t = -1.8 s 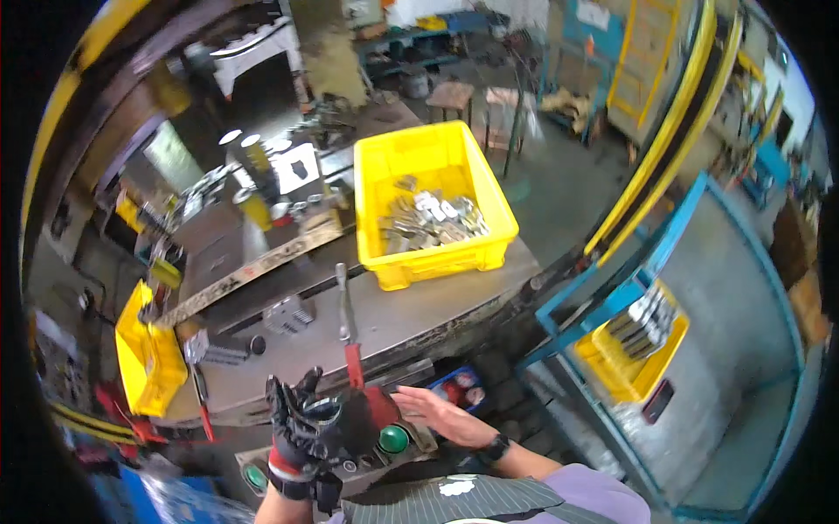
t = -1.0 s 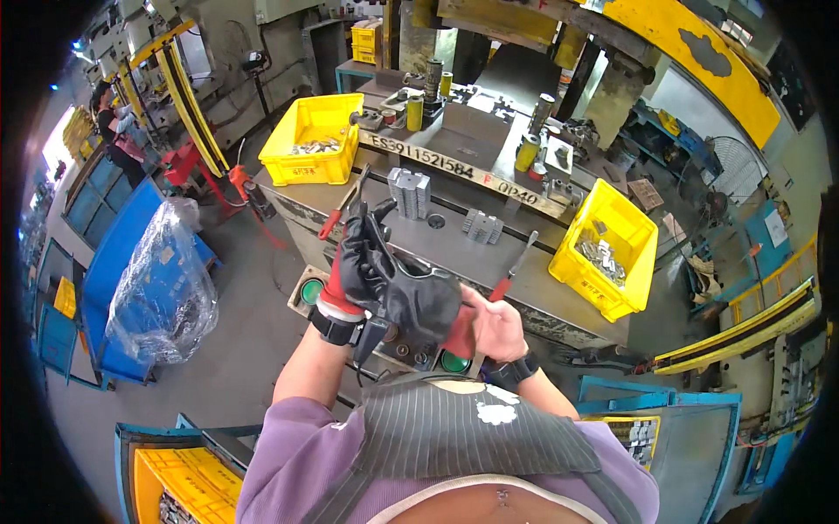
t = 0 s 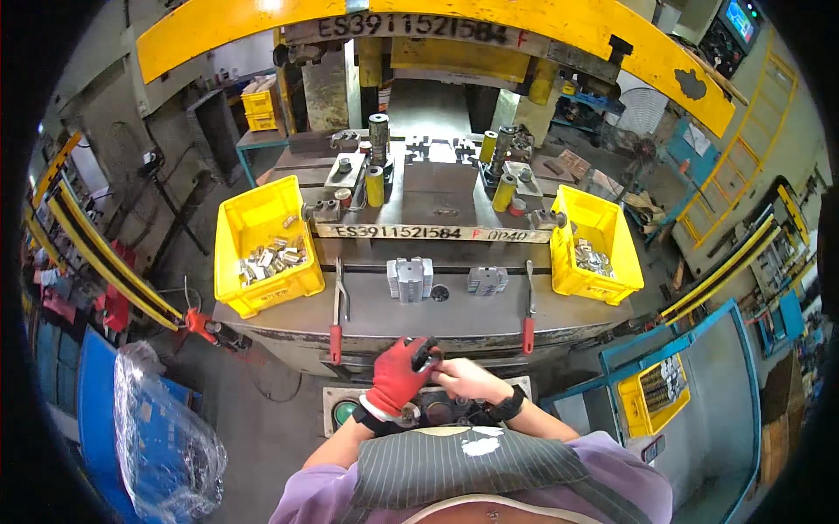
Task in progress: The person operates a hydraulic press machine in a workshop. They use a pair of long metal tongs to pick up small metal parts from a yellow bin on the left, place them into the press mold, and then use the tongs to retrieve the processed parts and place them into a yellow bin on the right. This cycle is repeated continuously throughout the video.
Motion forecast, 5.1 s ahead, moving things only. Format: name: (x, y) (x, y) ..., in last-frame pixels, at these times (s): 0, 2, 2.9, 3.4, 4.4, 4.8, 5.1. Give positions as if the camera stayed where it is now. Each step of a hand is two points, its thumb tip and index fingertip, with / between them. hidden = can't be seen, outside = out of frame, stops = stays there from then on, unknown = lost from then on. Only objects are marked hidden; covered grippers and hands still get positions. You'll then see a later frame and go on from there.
orange air blow gun: (198, 324) (198, 324) (183, 317) (173, 330) (432, 203) (432, 187) (441, 182)
left hand: (434, 363)/(434, 344) (477, 385)/(486, 356) (200, 307)/(181, 306) (176, 330)/(167, 326) (397, 328)/(384, 300) (414, 299)/(397, 259) (421, 300)/(405, 259)
right hand: (437, 376)/(438, 383) (507, 278)/(465, 271) (537, 309)/(516, 295) (484, 306)/(467, 303) (416, 230)/(411, 216) (428, 169)/(416, 182) (439, 165)/(432, 173)

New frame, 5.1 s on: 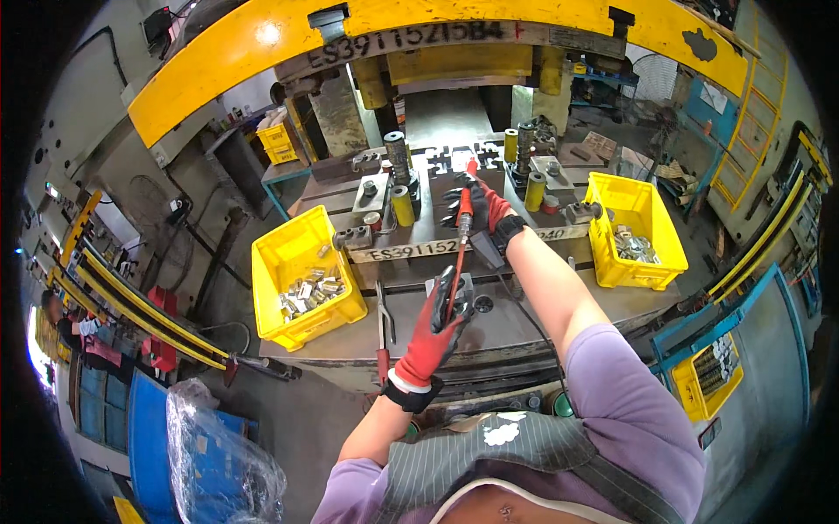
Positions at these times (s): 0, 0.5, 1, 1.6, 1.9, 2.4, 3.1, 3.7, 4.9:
orange air blow gun: (467, 196) (407, 224) (226, 370) (241, 358) stops
red-handled metal tongs: (383, 330) (383, 330) (383, 330) (383, 330) (383, 330) (383, 330) (383, 330) (362, 314) (362, 329)
red-handled metal tongs: (567, 293) (567, 293) (567, 293) (567, 293) (567, 293) (567, 293) (567, 293) (584, 295) (483, 179)
left hand: (464, 320)/(442, 280) (412, 311)/(384, 275) (233, 367)/(219, 359) (303, 338)/(268, 335) (435, 368)/(426, 340) (514, 405)/(515, 378) (423, 356)/(401, 333) (348, 335)/(373, 324) (382, 366)/(382, 351)
right hand: (463, 176)/(457, 185) (400, 247)/(407, 222) (438, 369)/(422, 329) (571, 328)/(577, 316) (550, 338)/(547, 327) (492, 409)/(479, 387) (553, 331)/(571, 312) (588, 310)/(579, 307) (478, 205)/(491, 186)

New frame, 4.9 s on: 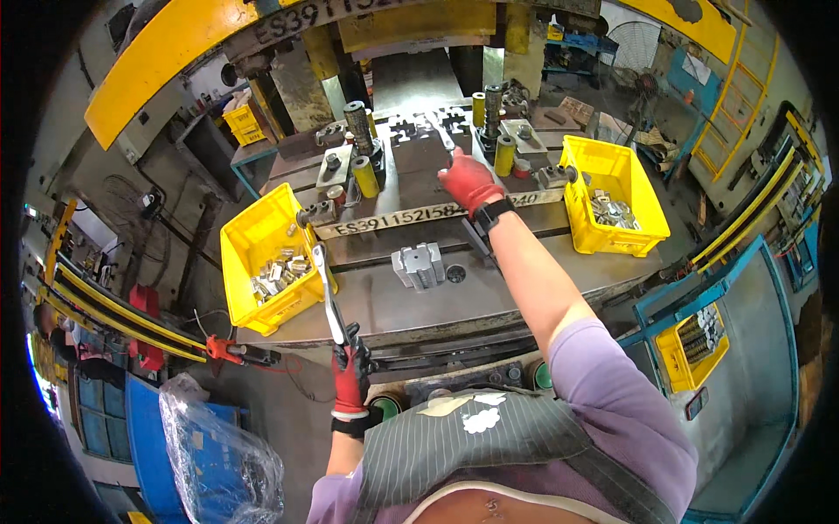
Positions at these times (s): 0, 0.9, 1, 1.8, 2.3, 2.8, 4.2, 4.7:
red-handled metal tongs: (332, 308) (336, 305) (331, 311) hidden hidden hidden (400, 148) (387, 142)
red-handled metal tongs: (447, 144) (449, 150) (446, 149) (581, 358) (570, 348) (565, 348) (528, 171) (628, 222)
small metal part: (425, 124) (426, 123) (423, 124) (426, 124) (426, 124) hidden (421, 122) (392, 89)
left hand: (355, 345)/(354, 329) (363, 343)/(361, 331) (358, 347)/(355, 334) (365, 418)/(361, 417) (380, 412)/(371, 412) (377, 412)/(371, 417) (404, 164)/(400, 155) (388, 183)/(396, 171)
right hand: (445, 172)/(459, 152) (455, 143)/(448, 153) (458, 144)/(449, 147) (562, 386)/(568, 376) (559, 377)/(566, 366) (554, 373)/(559, 369) (539, 214)/(542, 197) (616, 271)/(628, 261)

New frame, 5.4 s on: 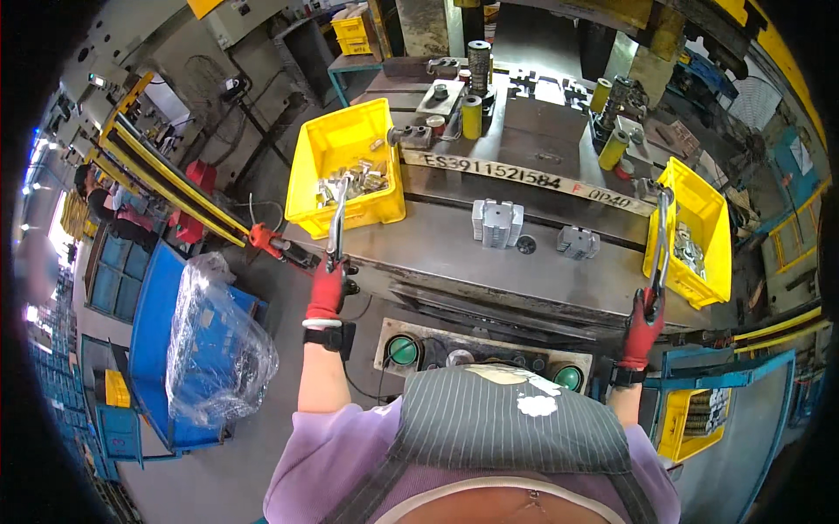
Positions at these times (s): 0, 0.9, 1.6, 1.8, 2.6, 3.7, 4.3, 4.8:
red-handled metal tongs: (337, 233) (396, 215) (394, 227) (390, 225) hidden hidden (347, 260) (464, 158)
red-handled metal tongs: (661, 249) (594, 126) (567, 112) (563, 120) (605, 380) (594, 367) (583, 158) (600, 122)
small metal part: (666, 194) (577, 78) (550, 85) (553, 83) (560, 85) stops
left hand: (341, 258)/(341, 255) (409, 259)/(406, 251) (402, 266)/(403, 260) (401, 269)/(398, 259) (380, 351)/(376, 343) (390, 350)/(386, 344) (366, 304)/(350, 287) (457, 203)/(458, 180)
right hand: (640, 296)/(652, 287) (592, 168)/(607, 148) (564, 136)/(566, 122) (578, 113)/(560, 117) (583, 393)/(592, 390) (572, 385)/(577, 382) (580, 212)/(602, 180) (602, 157)/(599, 149)

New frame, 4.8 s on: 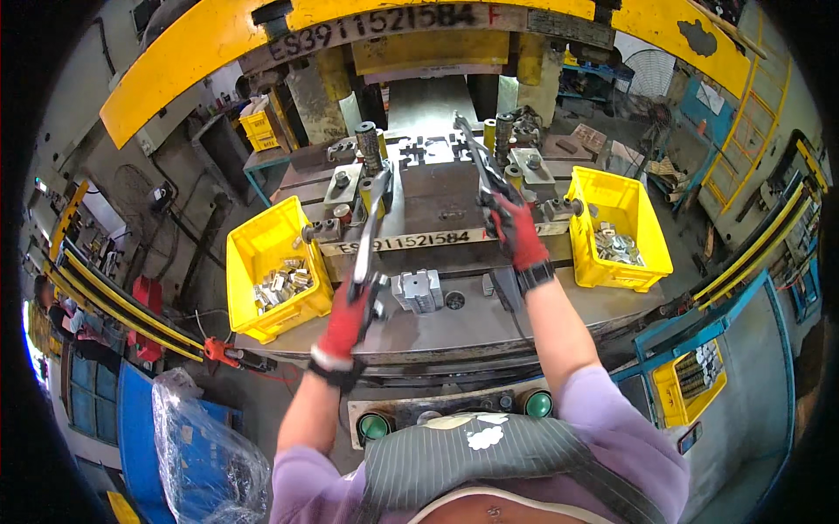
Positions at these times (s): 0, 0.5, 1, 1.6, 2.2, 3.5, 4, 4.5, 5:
red-handled metal tongs: (367, 242) (409, 173) (327, 273) (271, 317) (327, 319) (289, 376) hidden hidden hidden
red-handled metal tongs: (482, 166) (603, 269) (617, 284) (617, 291) (523, 266) (536, 253) (560, 376) stops
small metal part: (437, 148) (433, 139) (349, 208) (257, 272) hidden hidden hidden hidden hidden
small metal part: hidden hidden hidden hidden (481, 215) (433, 147) stops
left hand: (372, 286)/(368, 264) (417, 179)/(425, 174) (336, 312)/(336, 300) (295, 344)/(296, 339) (343, 349)/(343, 346) (317, 407)/(306, 396) (364, 430)/(356, 428) stops
right hand: (493, 199)/(489, 192) (600, 317)/(605, 307) (605, 310)/(610, 303) (603, 317)/(603, 316) (524, 313)/(537, 285) (525, 303)/(527, 288) (549, 405)/(561, 393) (550, 407)/(552, 398) (549, 407)/(552, 400)

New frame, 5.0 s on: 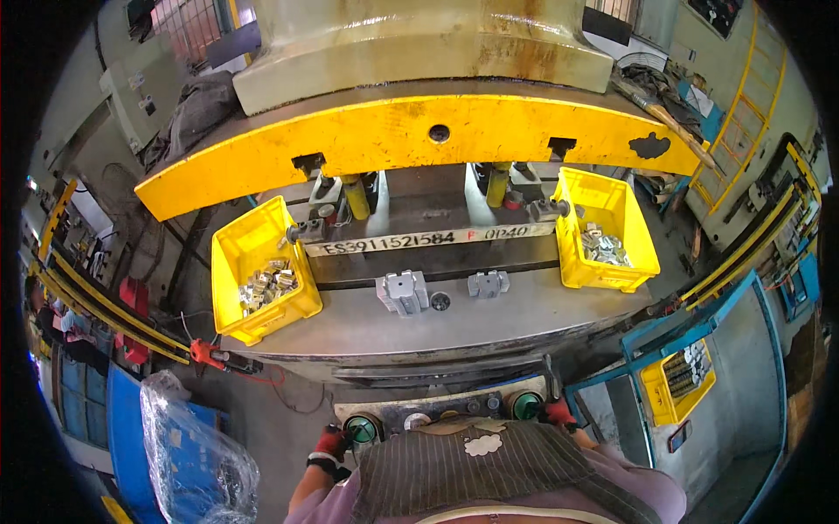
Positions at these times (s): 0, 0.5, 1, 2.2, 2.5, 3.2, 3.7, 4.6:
red-handled metal tongs: hidden (264, 369) (328, 290) (269, 292) (264, 324) (314, 318) (315, 324) (262, 395)
red-handled metal tongs: (553, 380) (489, 245) (468, 167) (604, 284) (601, 280) (504, 296) (442, 163) (552, 299)
small metal part: (422, 147) (422, 147) (422, 147) (266, 227) (256, 282) hidden hidden hidden
small metal part: hidden hidden hidden hidden (604, 244) (475, 247) (423, 145) (423, 147)
left hand: (349, 432)/(345, 429) (293, 394)/(289, 386) (347, 328)/(341, 306) (286, 333)/(283, 320) (275, 345)/(274, 339) (329, 352)/(323, 338) (330, 360)/(320, 341) (293, 414)/(284, 404)
right hand: (537, 409)/(540, 402) (492, 286)/(505, 253) (472, 194)/(467, 186) (591, 308)/(587, 305) (588, 309)/(585, 304) (504, 339)/(514, 315) (439, 187)/(451, 173) (538, 332)/(548, 315)

